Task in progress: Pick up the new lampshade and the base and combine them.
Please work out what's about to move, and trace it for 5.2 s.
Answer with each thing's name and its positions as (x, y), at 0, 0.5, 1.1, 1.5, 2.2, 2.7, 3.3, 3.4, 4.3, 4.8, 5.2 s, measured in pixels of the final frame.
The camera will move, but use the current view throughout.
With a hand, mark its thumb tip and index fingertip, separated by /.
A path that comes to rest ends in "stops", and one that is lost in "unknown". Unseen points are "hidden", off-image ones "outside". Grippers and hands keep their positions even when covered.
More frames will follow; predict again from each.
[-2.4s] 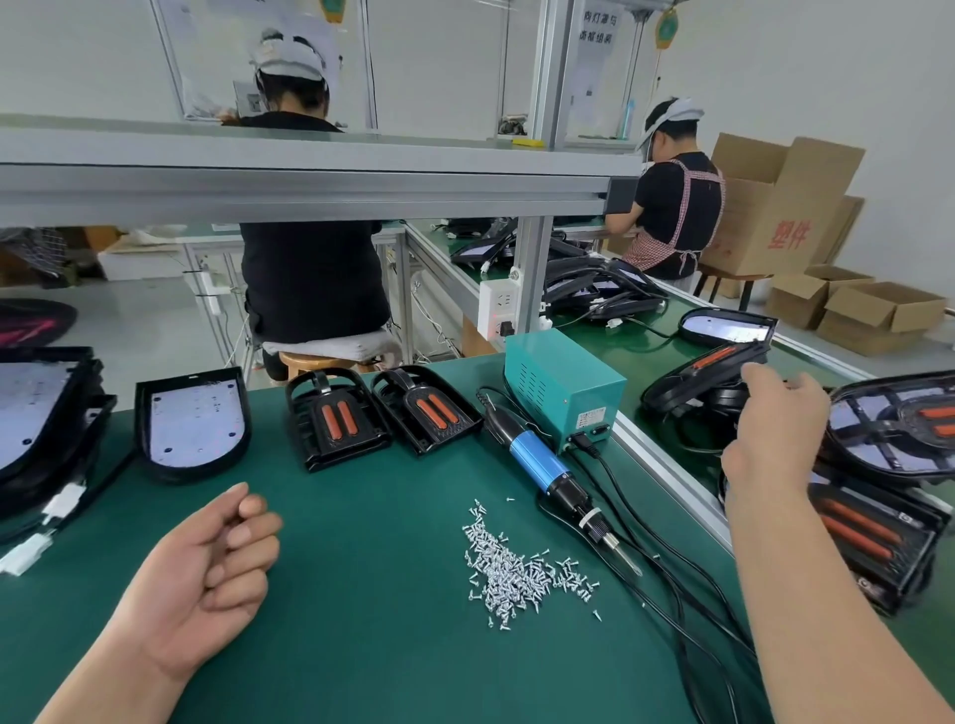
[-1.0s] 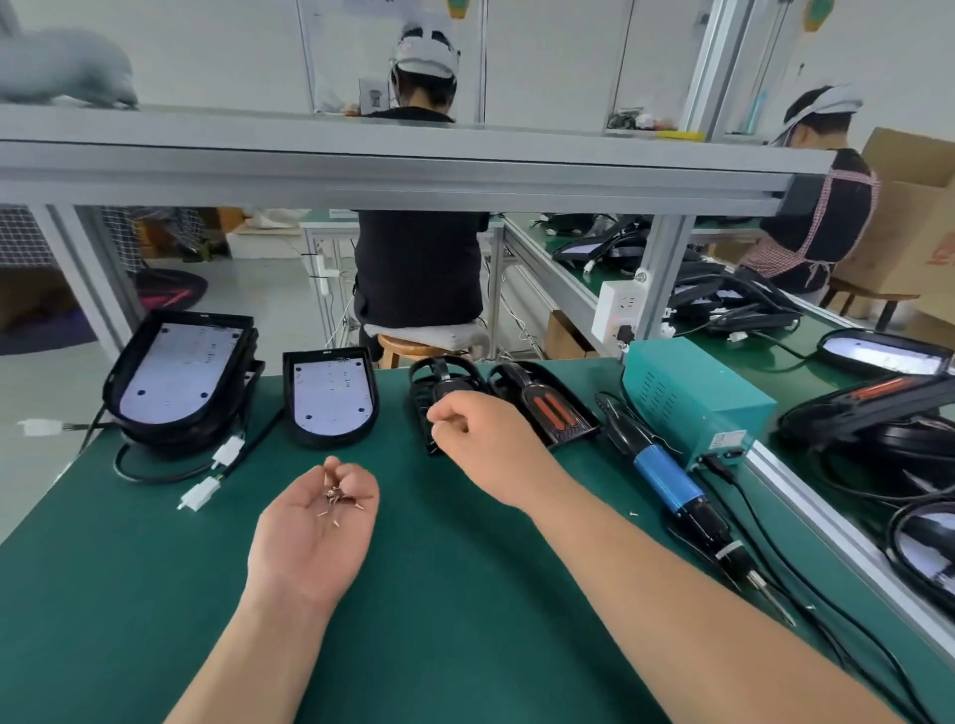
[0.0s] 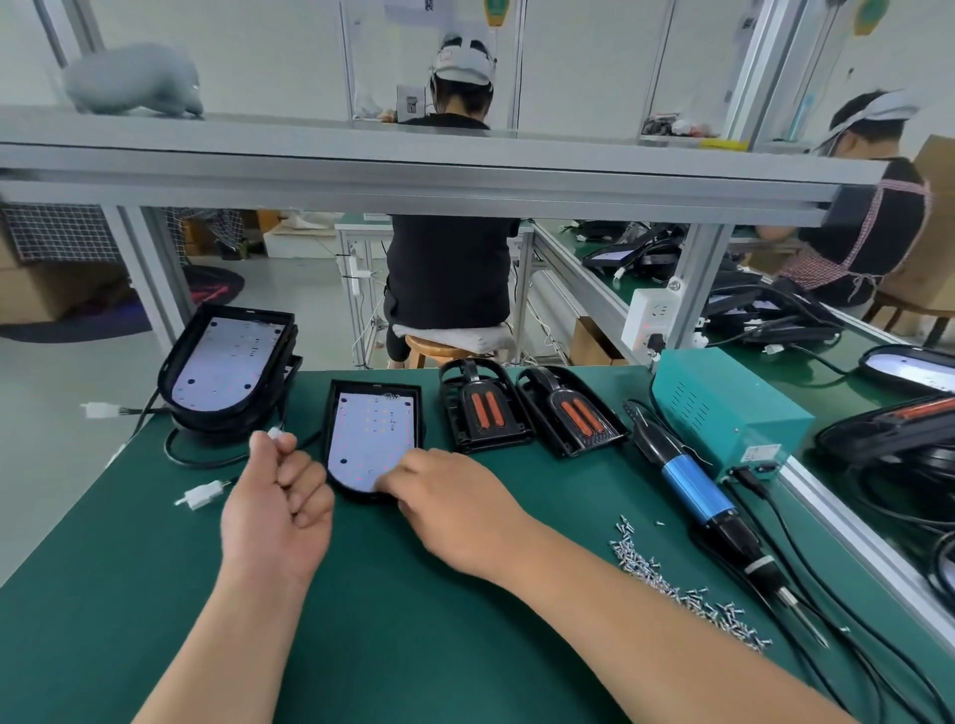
black lamp base with white LED board and cable: (372, 437) (405, 528) (471, 636) (471, 617) (467, 628) (467, 628) (467, 628) (467, 628) (467, 628) (478, 616) (487, 609)
black lampshade with two orange strips: (571, 408) (571, 408) (571, 408) (571, 408) (557, 400) (578, 382) (476, 562) (469, 587) (479, 603) (479, 600) (489, 595)
left hand: (265, 428)/(287, 444) (357, 439)/(363, 471) (465, 518)/(451, 540) (416, 476)/(430, 499) (412, 472)/(425, 496) (410, 471)/(426, 496) (399, 458)/(420, 495) (384, 451)/(403, 481) (352, 487)/(361, 453) (361, 463)/(374, 442) (333, 443)/(336, 474)
right hand: (412, 493)/(383, 483) (412, 621)/(401, 623) (512, 480)/(505, 466) (536, 511)/(571, 530) (546, 439)/(577, 415) (566, 406)/(587, 378) (532, 641)/(495, 538) (525, 675)/(482, 567) (541, 681)/(483, 593) (543, 682)/(484, 592) (553, 676)/(494, 586)

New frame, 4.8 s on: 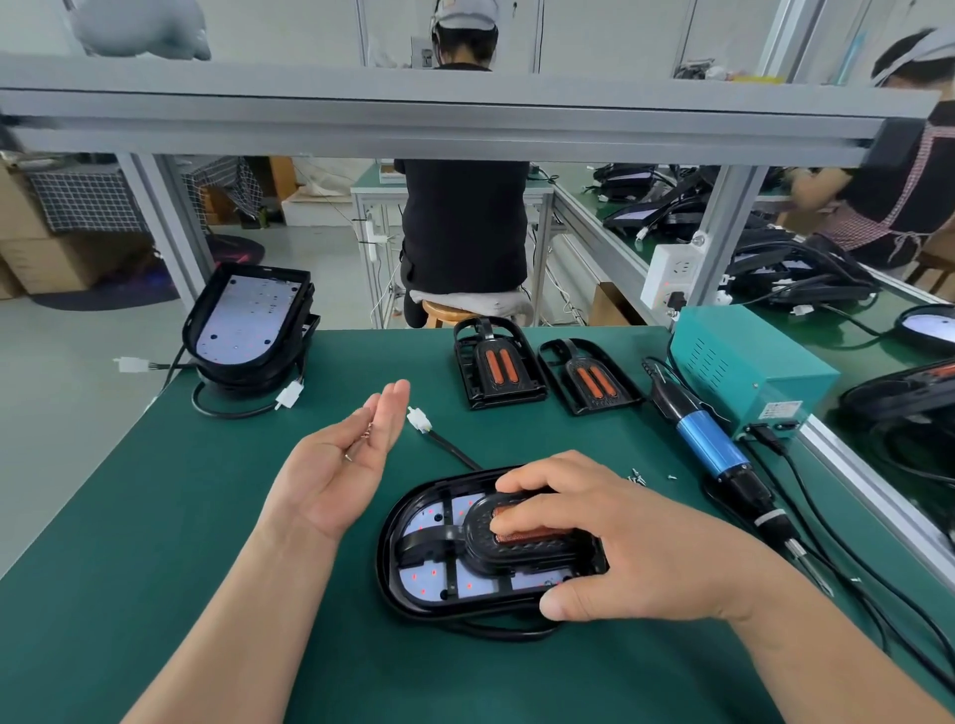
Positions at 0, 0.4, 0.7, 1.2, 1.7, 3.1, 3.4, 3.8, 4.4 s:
black lamp base with white LED board and cable: (486, 549) (496, 546) (508, 528) (508, 528) (510, 529) (509, 565) stops
black lampshade with two orange strips: (489, 539) (499, 535) (513, 519) (513, 519) (513, 521) (513, 557) stops
blue and black electric screwdriver: (718, 451) (718, 451) (718, 451) (718, 451) (718, 451) (718, 451) (718, 451) (716, 446) (749, 401)
handful of small silver screws: (360, 439) (362, 442) (364, 444) (393, 455) hidden hidden (389, 463) (386, 466) hidden
left hand: (376, 412)/(388, 392) (349, 393)/(351, 421) (377, 431)/(380, 418) (413, 426)/(430, 437) (438, 430)/(448, 458) (450, 450)/(448, 477) (418, 445)/(444, 454) (413, 435)/(439, 442) (420, 429)/(436, 430)
right hand: (548, 611)/(493, 530) (558, 606)/(503, 524) (581, 525)/(549, 468) (683, 428)/(699, 405) (547, 546)/(525, 491) (562, 494)/(546, 459) (697, 425)/(723, 400) (682, 455)/(725, 443) (716, 385)/(713, 405)

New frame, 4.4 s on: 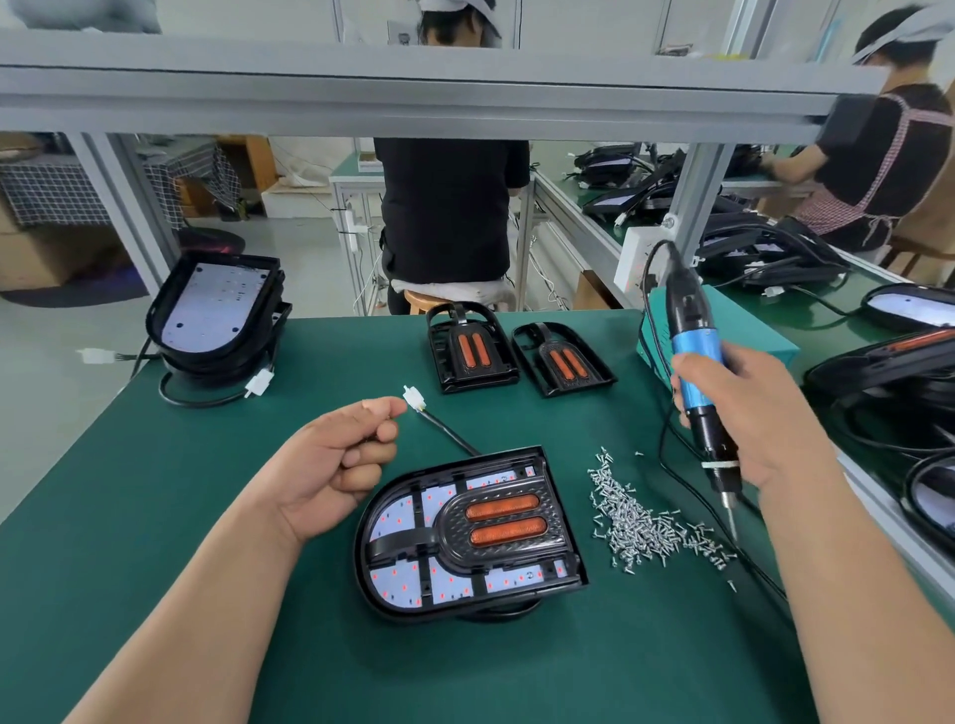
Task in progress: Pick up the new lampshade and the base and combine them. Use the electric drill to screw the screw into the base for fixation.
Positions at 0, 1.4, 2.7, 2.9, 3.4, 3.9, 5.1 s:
blue and black electric screwdriver: (700, 373) (593, 368) (584, 359) (581, 354) (592, 365) (631, 360) (592, 338)
small silver screw: hidden (461, 444) (461, 447) (460, 445) (463, 439) (496, 433) (514, 469)
left hand: (387, 411)/(404, 413) (449, 452)/(464, 443) (462, 462)/(466, 450) (454, 456)/(463, 448) (456, 438)/(459, 464) (472, 474)/(473, 475) (476, 473)/(477, 475)
right hand: (676, 362)/(675, 381) (595, 326)/(597, 335) (582, 320)/(585, 324) (588, 310)/(587, 319) (604, 320)/(601, 326) (643, 310)/(639, 320) (578, 309)/(581, 296)

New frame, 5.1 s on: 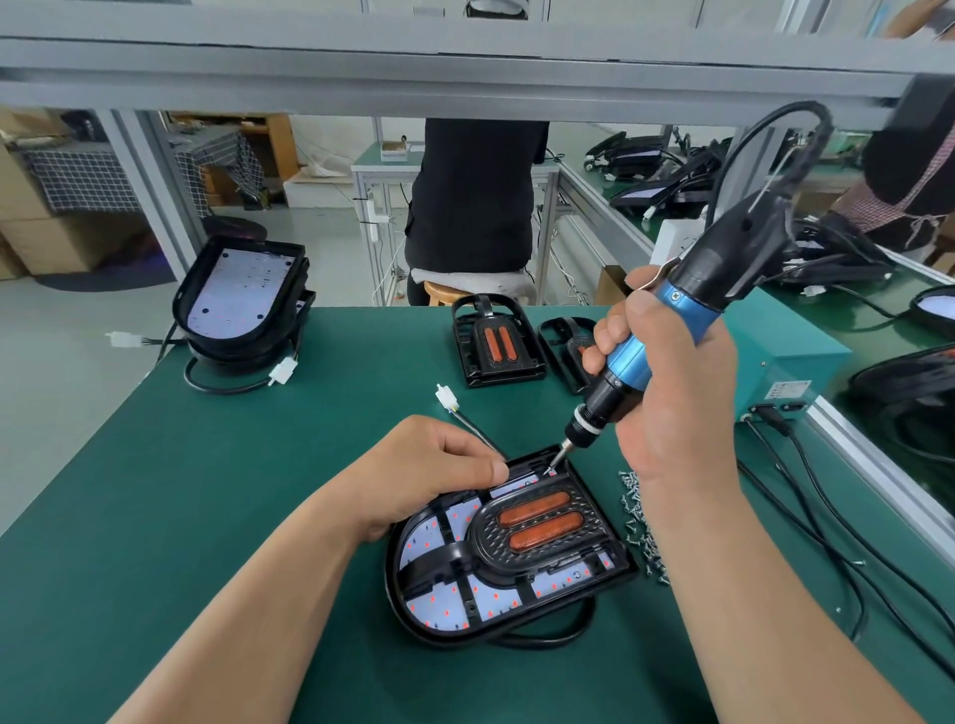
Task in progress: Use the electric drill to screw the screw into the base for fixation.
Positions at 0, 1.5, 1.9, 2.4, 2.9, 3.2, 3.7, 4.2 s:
blue and black electric screwdriver: (661, 333) (657, 360) (661, 361) (658, 359) (651, 350) (652, 353) (697, 348) (687, 338)
small silver screw: (549, 470) (504, 445) (502, 443) (502, 446) (504, 447) (505, 449) (542, 457) (549, 472)
left hand: (507, 472)/(506, 473) (508, 457)/(500, 459) (502, 460)/(506, 455) (508, 459)/(504, 458) (500, 460)/(500, 458) (502, 459)/(503, 451) (507, 476)/(502, 476) (505, 473)/(502, 476)
right hand: (624, 302)/(626, 289) (659, 309)/(653, 319) (667, 309)/(658, 316) (662, 309)/(655, 316) (651, 298)/(641, 304) (660, 300)/(643, 307) (696, 295)/(684, 305) (668, 292)/(658, 295)

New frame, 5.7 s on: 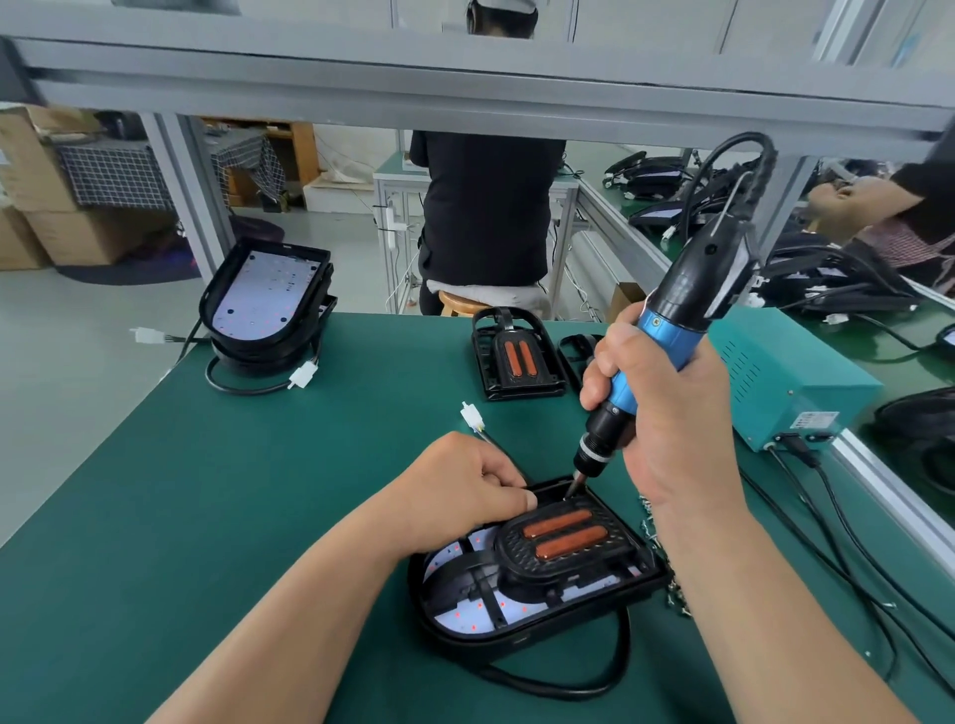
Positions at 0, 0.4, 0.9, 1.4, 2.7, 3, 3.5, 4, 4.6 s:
black lampshade with two orange strips: (534, 552) (534, 556) (539, 574) stops
blue and black electric screwdriver: (657, 355) (696, 375) (693, 391) (689, 389) (681, 385) (680, 384) (672, 381) stops
left hand: (532, 499)/(517, 511) (539, 501)/(523, 509) (473, 446)/(493, 444) (498, 427)/(503, 454) (501, 468)/(516, 463) (504, 470)/(518, 467) stops
right hand: (606, 335)/(622, 340) (664, 335)/(664, 315) (695, 335)/(684, 333) (692, 333)/(680, 331) (705, 328)/(678, 338) (719, 332)/(683, 341) (698, 331)/(679, 336) (700, 334)/(672, 336) (699, 333)/(669, 337)

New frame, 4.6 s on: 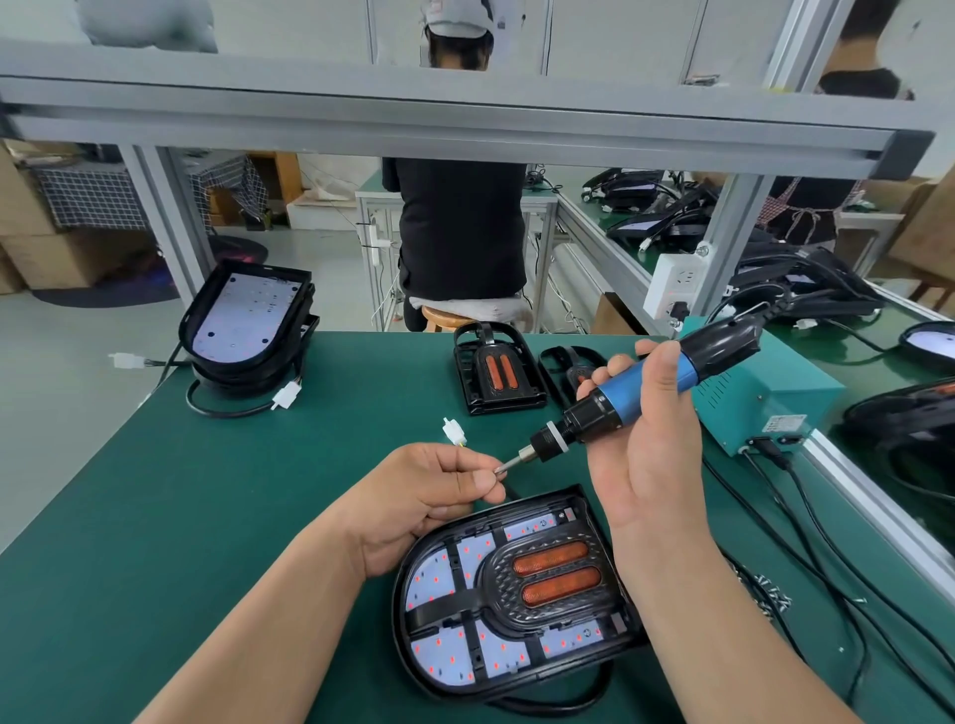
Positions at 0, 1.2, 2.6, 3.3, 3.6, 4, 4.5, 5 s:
blue and black electric screwdriver: (636, 393) (631, 392) (628, 397) (599, 387) (577, 397) (567, 400) (573, 401) (635, 396)
small silver screw: (497, 472) (493, 471) (486, 466) (461, 540) (455, 558) (454, 558) (459, 548) (473, 488)
left hand: (491, 487)/(499, 485) (486, 480)/(495, 477) (473, 456)/(492, 468) (448, 529)/(458, 533) (449, 531)/(457, 533) (448, 529)/(452, 536) (450, 529)/(455, 535) (461, 503)/(473, 511)
right hand: (665, 344)/(638, 349) (651, 349)/(634, 354) (639, 356)/(627, 363) (581, 358)/(573, 343) (550, 369)/(551, 349) (538, 375)/(541, 353) (548, 380)/(550, 352) (634, 355)/(628, 354)

